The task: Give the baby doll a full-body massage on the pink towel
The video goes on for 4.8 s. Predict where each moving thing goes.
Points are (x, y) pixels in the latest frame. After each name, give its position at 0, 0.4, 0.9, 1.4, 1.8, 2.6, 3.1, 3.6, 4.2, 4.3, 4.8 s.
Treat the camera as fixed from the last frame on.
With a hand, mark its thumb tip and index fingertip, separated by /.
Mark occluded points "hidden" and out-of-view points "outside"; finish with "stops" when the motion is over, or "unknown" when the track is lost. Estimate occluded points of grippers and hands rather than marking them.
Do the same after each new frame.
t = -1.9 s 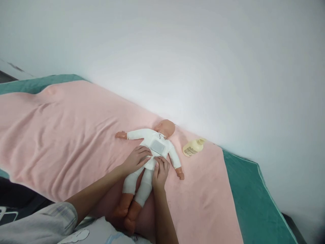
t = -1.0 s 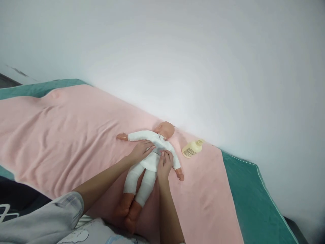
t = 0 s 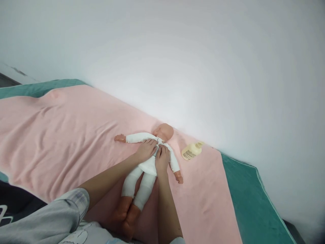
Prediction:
left hand: (156, 147)/(158, 145) (156, 147)/(158, 144) (156, 147)/(159, 142) (145, 163)/(147, 166) (146, 166)/(148, 168) (147, 161)/(150, 161) (150, 158)/(151, 158) (158, 145)/(157, 145) stops
right hand: (161, 148)/(158, 145) (161, 148)/(159, 144) (160, 148)/(160, 142) (157, 172)/(152, 167) (155, 170)/(149, 169) (155, 165)/(152, 161) (156, 162)/(153, 159) (161, 146)/(158, 147) (159, 148)/(158, 145) stops

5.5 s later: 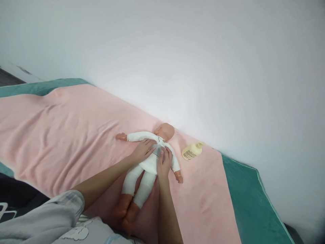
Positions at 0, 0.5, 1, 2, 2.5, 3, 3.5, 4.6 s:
left hand: (155, 147)/(157, 145) (149, 160)/(146, 165) (151, 158)/(149, 162) (152, 153)/(152, 155) (156, 145)/(157, 144) (156, 146)/(158, 144) (155, 146)/(158, 141) (138, 145)/(142, 146)
right hand: (162, 152)/(161, 147) (154, 165)/(149, 168) (156, 161)/(151, 162) (159, 156)/(155, 155) (160, 145)/(157, 146) (159, 146)/(158, 142) (159, 146)/(160, 140) (161, 155)/(158, 150)

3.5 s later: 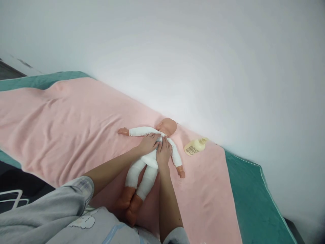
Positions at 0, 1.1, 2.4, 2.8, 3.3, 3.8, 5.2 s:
left hand: (158, 141)/(161, 136) (141, 140)/(145, 141) (151, 152)/(152, 155) (153, 152)/(153, 153) (154, 149)/(154, 151) (155, 144)/(154, 148) (159, 139)/(161, 137)
right hand: (161, 142)/(163, 136) (164, 150)/(161, 145) (160, 156)/(155, 155) (160, 155)/(155, 153) (160, 153)/(156, 152) (165, 149)/(162, 146) (164, 142)/(162, 137)

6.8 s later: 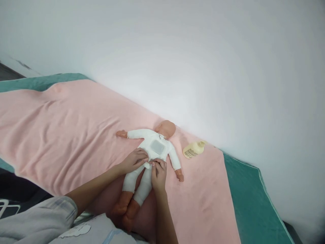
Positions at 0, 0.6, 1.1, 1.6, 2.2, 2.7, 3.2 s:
left hand: (148, 158)/(149, 162) (149, 153)/(150, 155) (150, 152)/(152, 153) (158, 141)/(159, 142) (158, 142)/(159, 141) (157, 142)/(159, 139) (157, 143)/(159, 137)
right hand: (154, 163)/(149, 162) (160, 158)/(155, 156) (160, 158)/(156, 154) (165, 143)/(161, 142) (163, 144)/(160, 142) (162, 144)/(160, 140) (162, 145)/(162, 138)

